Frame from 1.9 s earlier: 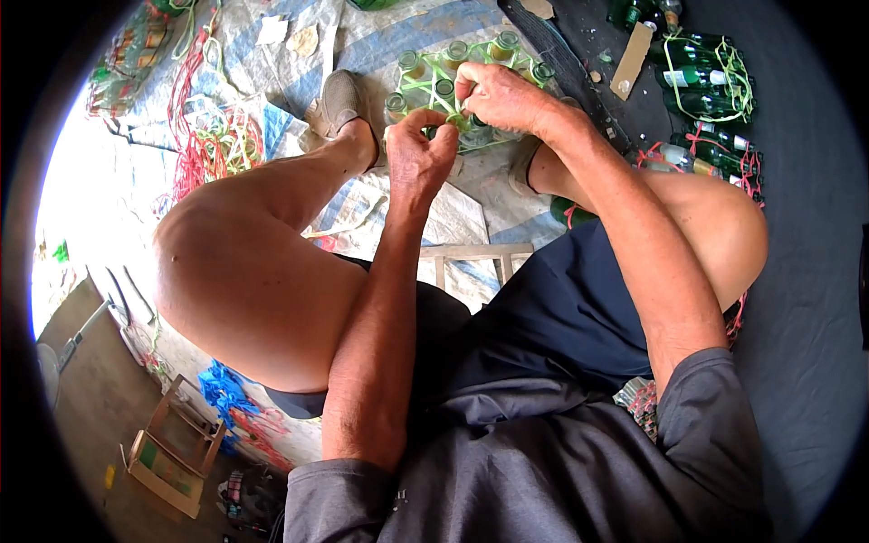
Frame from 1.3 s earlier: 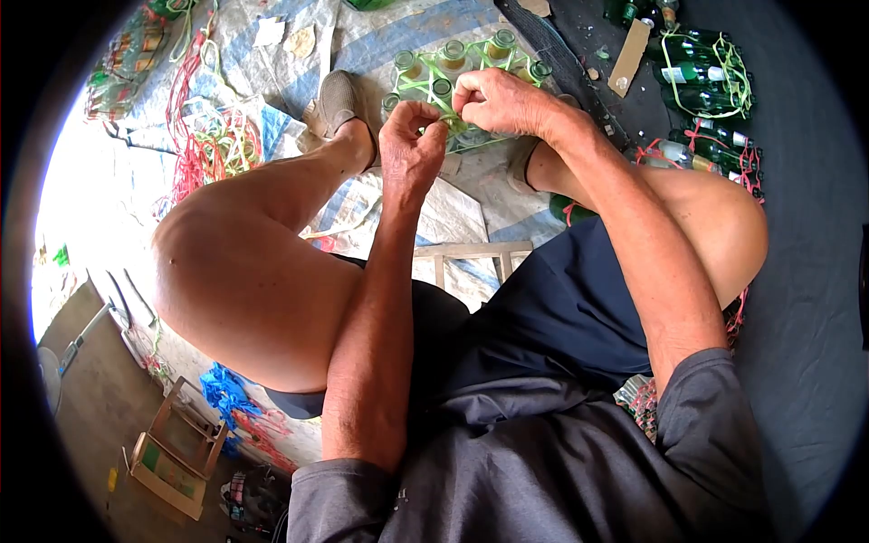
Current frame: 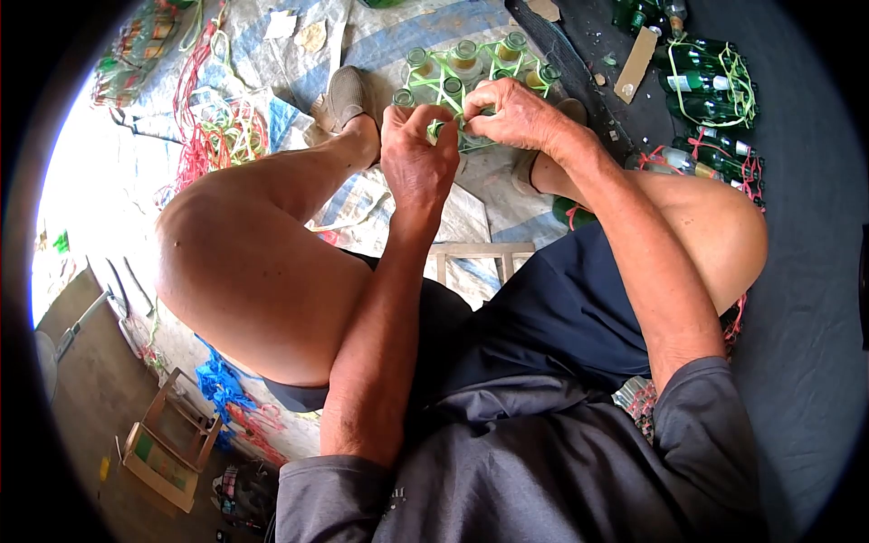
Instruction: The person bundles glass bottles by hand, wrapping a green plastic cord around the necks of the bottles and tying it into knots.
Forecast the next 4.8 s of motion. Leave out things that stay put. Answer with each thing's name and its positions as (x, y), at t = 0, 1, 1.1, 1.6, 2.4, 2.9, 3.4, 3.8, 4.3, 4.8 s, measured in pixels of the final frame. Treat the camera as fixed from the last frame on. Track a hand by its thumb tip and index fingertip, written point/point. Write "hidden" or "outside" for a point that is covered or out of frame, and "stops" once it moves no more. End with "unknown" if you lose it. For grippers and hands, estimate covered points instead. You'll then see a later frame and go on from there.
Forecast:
light green plastic cord: (456, 114) (462, 119) (462, 120) (466, 120) (469, 124) stops
left hand: (447, 122)/(443, 117) (473, 127)/(460, 123) (472, 127)/(462, 126) (465, 135)/(460, 133) (476, 143)/(473, 139) (475, 141)/(468, 150) (494, 149)/(484, 152) (480, 150)/(474, 154) (488, 147)/(481, 154) (482, 146)/(478, 160)
right hand: (471, 127)/(470, 122) (470, 114)/(477, 118) (469, 114)/(477, 118) (475, 108)/(467, 105) stops

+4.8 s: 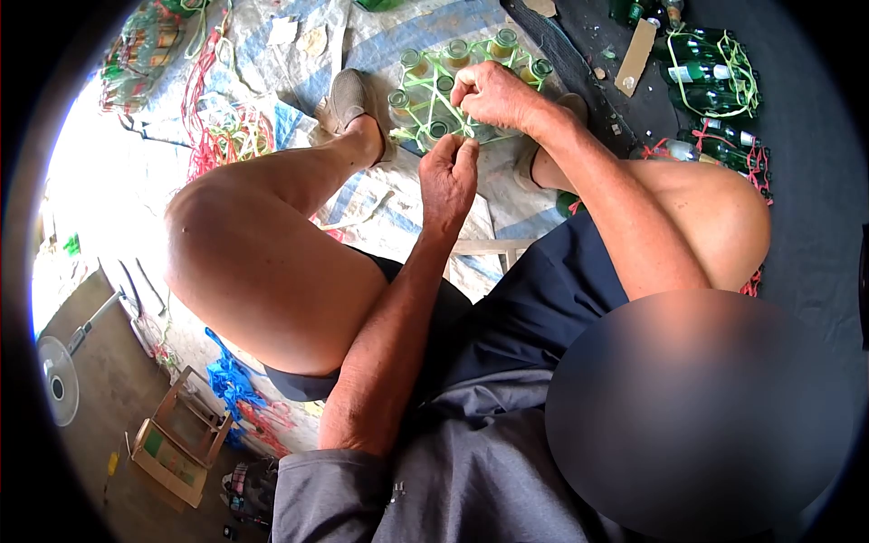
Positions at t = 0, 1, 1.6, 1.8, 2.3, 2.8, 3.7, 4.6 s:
left hand: (474, 140)/(471, 154) (470, 147)/(466, 161) (467, 143)/(466, 156) (466, 141)/(466, 149) (471, 144)/(467, 143) (468, 139)/(469, 139) (468, 136)/(465, 134) (470, 140)/(472, 140)
right hand: (468, 101)/(457, 103) (465, 100)/(456, 101) (467, 97)/(460, 95) (467, 93)/(462, 88) (475, 84)/(470, 78) (479, 75)/(471, 70) (487, 75)/(486, 73) (480, 81)/(476, 76)

